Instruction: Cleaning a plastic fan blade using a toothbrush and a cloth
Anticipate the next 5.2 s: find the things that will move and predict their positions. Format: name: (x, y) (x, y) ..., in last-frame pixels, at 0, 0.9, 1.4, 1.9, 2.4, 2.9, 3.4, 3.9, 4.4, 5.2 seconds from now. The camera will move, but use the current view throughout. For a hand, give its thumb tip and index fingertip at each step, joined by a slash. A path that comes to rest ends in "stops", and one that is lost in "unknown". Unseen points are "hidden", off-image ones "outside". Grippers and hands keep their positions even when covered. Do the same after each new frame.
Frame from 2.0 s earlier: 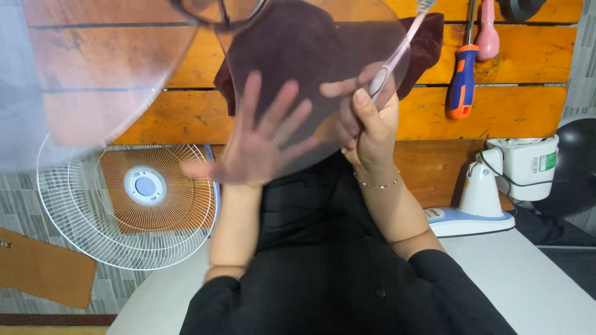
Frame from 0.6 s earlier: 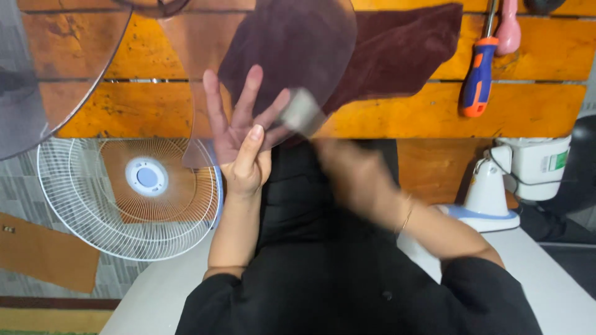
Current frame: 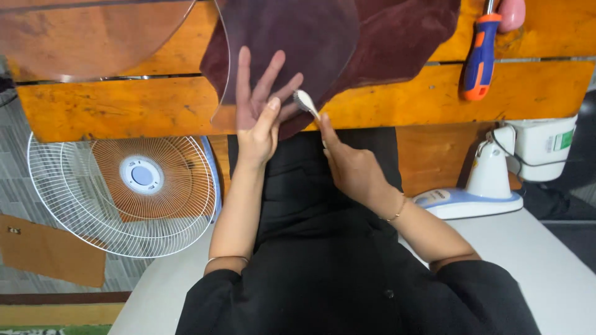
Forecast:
translucent plastic fan blade: (270, 42) (273, 50) (262, 54) (260, 54) (261, 53) (262, 57) (262, 57) (260, 57) (264, 45) (256, 44)
pink and white toothbrush: (319, 121) (327, 102) (295, 130) (316, 103) (331, 95) (341, 87) (346, 86) (346, 78) (454, 29) (326, 33)
dark maroon cloth: (331, 48) (331, 48) (331, 48) (331, 48) (331, 48) (331, 48) (331, 48) (331, 48) (331, 48) (308, 52)
left hand: (277, 101)/(242, 56) (248, 95)/(244, 59) (251, 86)/(250, 55) (253, 86)/(261, 57) (256, 85)/(277, 59) (256, 85)/(283, 60) (258, 87)/(284, 64) (257, 86)/(281, 66) (258, 87)/(258, 57) (268, 75)/(267, 52)
right hand: (331, 148)/(328, 119) (344, 134)/(334, 100) (325, 155)/(303, 123) (331, 144)/(320, 105) (340, 141)/(328, 102) (346, 138)/(335, 97) (353, 143)/(339, 99) (354, 134)/(338, 94) (420, 41)/outside (321, 59)/(335, 58)

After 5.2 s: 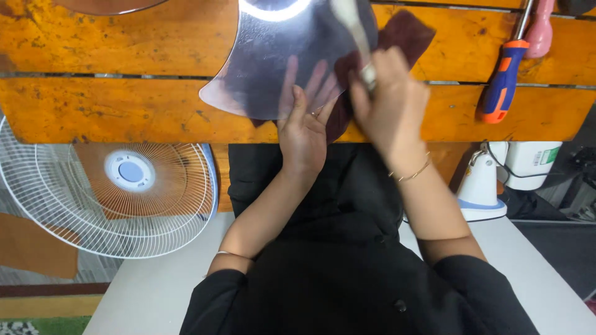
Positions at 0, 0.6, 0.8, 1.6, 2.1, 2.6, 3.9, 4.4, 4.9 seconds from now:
translucent plastic fan blade: (284, 51) (286, 53) (291, 54) (316, 56) (307, 52) (307, 52) outside outside outside
pink and white toothbrush: (362, 48) (379, 31) (453, 24) (439, 32) (344, 74) (385, 40) (397, 97) (375, 105) (369, 106)
dark maroon cloth: (346, 70) (358, 66) (377, 67) (363, 76) (330, 76) (324, 71) (363, 66) stops
right hand: (353, 74)/(369, 75) (372, 43)/(388, 39) (427, 17)/(440, 27) (404, 37)/(425, 33) (347, 93)/(357, 89) (374, 64)/(394, 57) (388, 127)/(395, 84) (371, 136)/(378, 96) (369, 137)/(370, 99)

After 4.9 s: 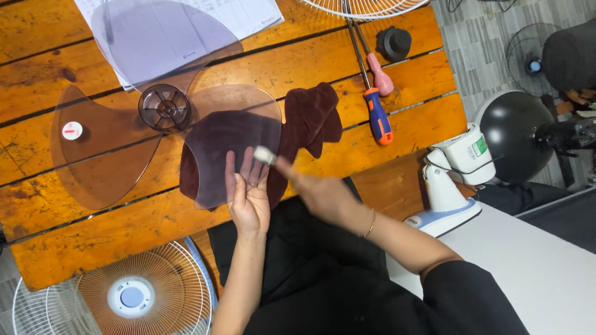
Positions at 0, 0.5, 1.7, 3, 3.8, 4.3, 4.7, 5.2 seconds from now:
pink and white toothbrush: (282, 167) (263, 181) (266, 189) (326, 106) (320, 103) (331, 119) (266, 163) (233, 142)
black smartphone: hidden hidden hidden hidden hidden outside (230, 223) (227, 216)
left hand: (238, 175)/(229, 154) (239, 175)/(228, 153) (237, 176)/(228, 153) (269, 243)/(269, 250) outside/(226, 318) outside (225, 305)/(209, 264) (267, 273)/(239, 279)
right hand: (295, 189)/(279, 163) (279, 203)/(263, 181) (275, 210)/(261, 182) (309, 142)/(333, 100) (309, 132)/(324, 96) (314, 140)/(310, 125) (246, 205)/(237, 206) (223, 186)/(166, 218)

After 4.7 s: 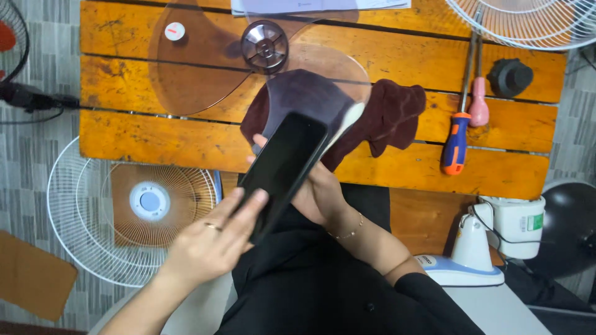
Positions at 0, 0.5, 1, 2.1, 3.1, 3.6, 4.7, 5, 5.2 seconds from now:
pink and white toothbrush: (337, 136) (327, 100) (305, 112) (250, 221) (280, 196) (285, 192) (333, 167) (333, 167) (357, 157)
black smartphone: (282, 175) (288, 166) (270, 170) (213, 243) hidden hidden hidden hidden hidden
left hand: (253, 244)/(252, 201) (291, 236)/(272, 228) (258, 220)/(207, 155) (218, 239)/(227, 222) unknown
right hand: (301, 166)/(290, 163) (299, 137)/(233, 143) (283, 150)/(241, 138) (260, 234)/(237, 210) (283, 210)/(266, 200) (289, 206)/(271, 196) (333, 179)/(318, 165) (332, 180)/(321, 165) (353, 169)/(345, 153)

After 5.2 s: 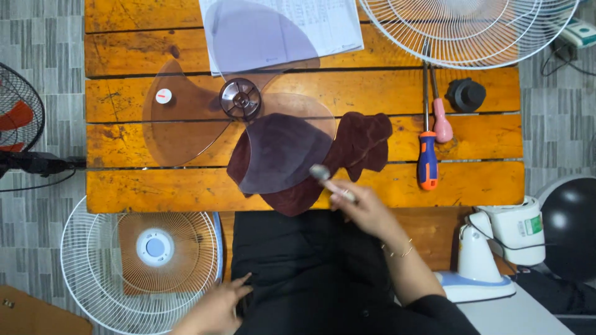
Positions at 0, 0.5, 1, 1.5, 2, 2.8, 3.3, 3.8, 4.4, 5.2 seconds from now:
pink and white toothbrush: (334, 187) (346, 189) (345, 189) (354, 199) (364, 181) (360, 138) (382, 143) (269, 189) (270, 189) (294, 154)
dark maroon cloth: (309, 156) (309, 156) (309, 156) (309, 156) (309, 156) (312, 156) (305, 168) (288, 163) (289, 167) (290, 171)
left hand: (251, 314)/(250, 288) (289, 206)/(294, 188) (276, 183)/(281, 171) (289, 173)/(273, 148) (291, 176)/(278, 148) (287, 174)/(280, 147) (283, 174)/(277, 147) (278, 170)/(277, 150) (282, 168)/(276, 149) (285, 178)/(274, 157)
right hand: (332, 199)/(323, 185) (331, 185)/(322, 170) (316, 178)/(306, 163) (322, 181)/(308, 170) (329, 173)/(316, 175) (357, 149)/(364, 126) (358, 159)/(363, 147) (280, 188)/(281, 171) (286, 191)/(286, 176) (297, 169)/(301, 152)

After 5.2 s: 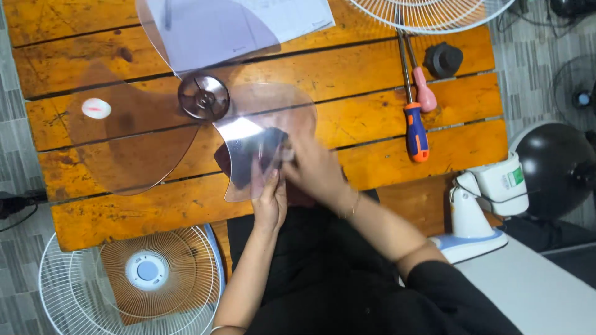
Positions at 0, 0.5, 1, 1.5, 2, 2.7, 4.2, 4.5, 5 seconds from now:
pink and white toothbrush: (279, 147) (270, 159) (286, 75) (270, 160) (273, 130) (286, 80) (267, 183) (301, 110) (314, 93)
dark maroon cloth: (279, 166) (282, 170) (285, 151) (292, 175) (287, 161) (293, 156) (285, 175) (297, 159) (301, 158)
left hand: (274, 174)/(258, 154) (269, 171)/(254, 150) (282, 175)/(259, 147) (267, 169)/(263, 151) (272, 174)/(260, 147) (282, 176)/(265, 147) (260, 170)/(275, 161) (273, 173)/(274, 153) (273, 175)/(264, 146)
right hand: (285, 162)/(287, 144) (281, 166)/(286, 155) (292, 93)/(301, 78) (278, 165)/(281, 144) (289, 138)/(292, 128) (299, 96)/(303, 84) (272, 188)/(279, 174) (309, 124)/(315, 112) (316, 110)/(325, 99)

